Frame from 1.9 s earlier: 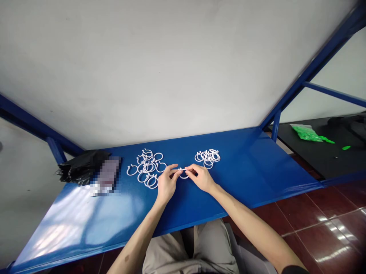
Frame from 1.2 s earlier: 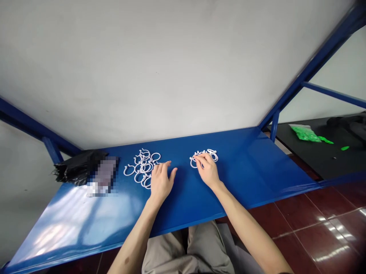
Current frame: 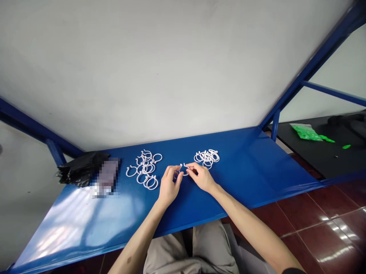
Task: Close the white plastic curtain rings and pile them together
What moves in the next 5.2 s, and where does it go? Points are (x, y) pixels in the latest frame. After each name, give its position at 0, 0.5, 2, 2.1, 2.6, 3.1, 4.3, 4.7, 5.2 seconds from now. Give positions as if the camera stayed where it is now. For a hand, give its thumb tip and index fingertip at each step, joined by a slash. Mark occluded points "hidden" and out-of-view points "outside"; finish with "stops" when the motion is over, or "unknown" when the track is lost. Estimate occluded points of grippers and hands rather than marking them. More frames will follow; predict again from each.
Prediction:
white plastic curtain ring: (157, 158) (157, 158) (184, 174) (181, 179) (183, 176) (194, 164) hidden hidden hidden
white plastic curtain ring: (148, 182) (148, 182) (148, 182) (148, 182) (148, 182) hidden hidden (149, 174) (183, 170)
left hand: (181, 172)/(180, 168) (180, 173)/(183, 175) (182, 174)/(183, 176) (181, 172)/(183, 175) (181, 173)/(182, 174) (169, 169)/(167, 165) (155, 181)/(157, 179) (152, 176)/(154, 172) (182, 179)/(186, 178)
right hand: (188, 169)/(186, 166) (186, 176)/(180, 175) (187, 175)/(183, 170) (185, 176)/(180, 172) (185, 173)/(183, 175) (196, 161)/(193, 160) (198, 160)/(193, 159) (187, 171)/(182, 170) (187, 170)/(186, 166)

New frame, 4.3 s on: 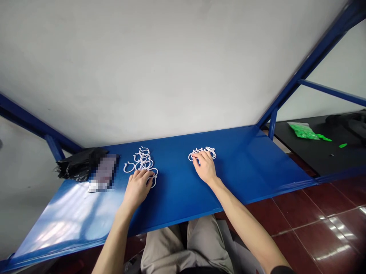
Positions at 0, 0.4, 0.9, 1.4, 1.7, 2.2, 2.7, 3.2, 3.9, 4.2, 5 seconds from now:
white plastic curtain ring: hidden (146, 170) (179, 166) (176, 171) (177, 172) (210, 152) hidden hidden hidden hidden hidden
white plastic curtain ring: (152, 181) (154, 180) (154, 180) (154, 180) (154, 180) (159, 178) (164, 177) (177, 178) (177, 175) (185, 164) hidden
left hand: (152, 178)/(155, 175) (149, 172)/(151, 168) (178, 175)/(183, 174) (173, 168)/(173, 168) (175, 171)/(174, 172) (157, 179)/(164, 171) (163, 172)/(163, 172) (176, 175)/(175, 173) (174, 174)/(175, 178) (169, 168)/(169, 163) (157, 167)/(157, 168)
right hand: (194, 157)/(190, 156) (184, 167)/(179, 167) (183, 167)/(183, 162) (180, 171)/(175, 167) (180, 171)/(176, 171) (208, 148)/(207, 148) (206, 150)/(204, 147) (176, 177)/(175, 174) (179, 174)/(178, 176) (187, 161)/(184, 160) (195, 149)/(193, 147)

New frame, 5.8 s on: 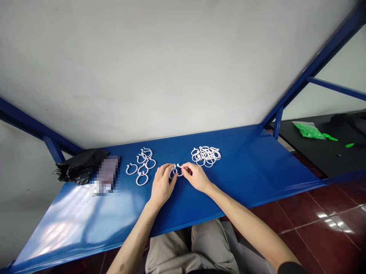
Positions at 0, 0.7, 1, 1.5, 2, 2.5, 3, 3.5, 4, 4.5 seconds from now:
white plastic curtain ring: (179, 170) (182, 172) (179, 175) (178, 175) (203, 151) hidden hidden hidden hidden hidden
white plastic curtain ring: (173, 172) (166, 168) (167, 167) (167, 167) (167, 167) (170, 166) (176, 167) (182, 171) (181, 173) (185, 170)
right hand: (182, 170)/(180, 170) (185, 166)/(181, 166) (182, 170)/(179, 171) (181, 173)/(178, 177) (201, 147)/(197, 145) (205, 146)/(203, 145) (180, 170)/(179, 166) (184, 173)/(184, 176) (183, 170)/(180, 170) (186, 167)/(181, 164)

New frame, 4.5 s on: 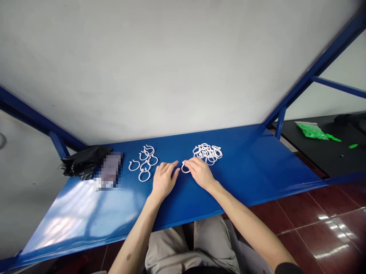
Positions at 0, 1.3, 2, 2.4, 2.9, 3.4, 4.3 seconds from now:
white plastic curtain ring: (153, 161) (182, 166) (182, 170) (182, 171) (216, 150) hidden hidden
white plastic curtain ring: (145, 167) (145, 167) (145, 167) (145, 167) (163, 167) (171, 166) (178, 172)
left hand: (177, 169)/(178, 163) (177, 170)/(176, 164) (179, 171)/(180, 164) (180, 172)/(182, 168) (165, 169)/(165, 164) (167, 166)/(168, 159) (177, 169)/(177, 169)
right hand: (188, 164)/(183, 162) (186, 167)/(187, 170) (185, 169)/(180, 167) (185, 171)/(179, 170) (216, 148)/(214, 145) (211, 149)/(209, 147) (183, 170)/(178, 171)

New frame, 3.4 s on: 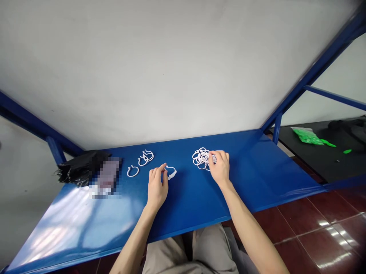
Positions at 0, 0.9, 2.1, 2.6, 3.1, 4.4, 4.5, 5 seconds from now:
white plastic curtain ring: (170, 172) (178, 178) hidden hidden hidden hidden hidden hidden
white plastic curtain ring: (149, 180) (149, 180) (176, 181) (175, 165) (170, 156) (180, 154) (190, 148) hidden
left hand: (166, 172)/(167, 164) (177, 175)/(177, 175) (173, 177)/(174, 178) (176, 163)/(176, 164) (175, 162)/(178, 164) (171, 163)/(172, 160) (159, 158)/(159, 153) (150, 159)/(150, 158)
right hand: (210, 155)/(209, 153) (183, 176)/(178, 177) (208, 153)/(207, 151) (179, 174)/(173, 170) (178, 176)/(174, 172) (189, 163)/(184, 161) (197, 156)/(194, 153) (212, 151)/(211, 152)

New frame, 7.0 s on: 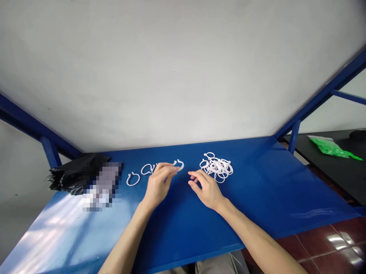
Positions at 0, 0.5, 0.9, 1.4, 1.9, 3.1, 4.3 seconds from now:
white plastic curtain ring: (178, 165) (191, 175) (187, 180) (200, 172) hidden hidden hidden
white plastic curtain ring: (146, 169) (146, 169) (146, 169) (146, 169) (149, 168) (187, 179) hidden
left hand: (174, 171)/(178, 170) (184, 177)/(183, 170) (184, 177)/(186, 181) (165, 169)/(168, 164) (150, 170)/(152, 165) (186, 177)/(186, 176) (162, 172)/(162, 174)
right hand: (190, 181)/(187, 174) (195, 173)/(193, 170) (192, 179)/(188, 177) (203, 169)/(197, 165) (214, 161)/(212, 159) (191, 180)/(184, 173) (213, 161)/(213, 157)

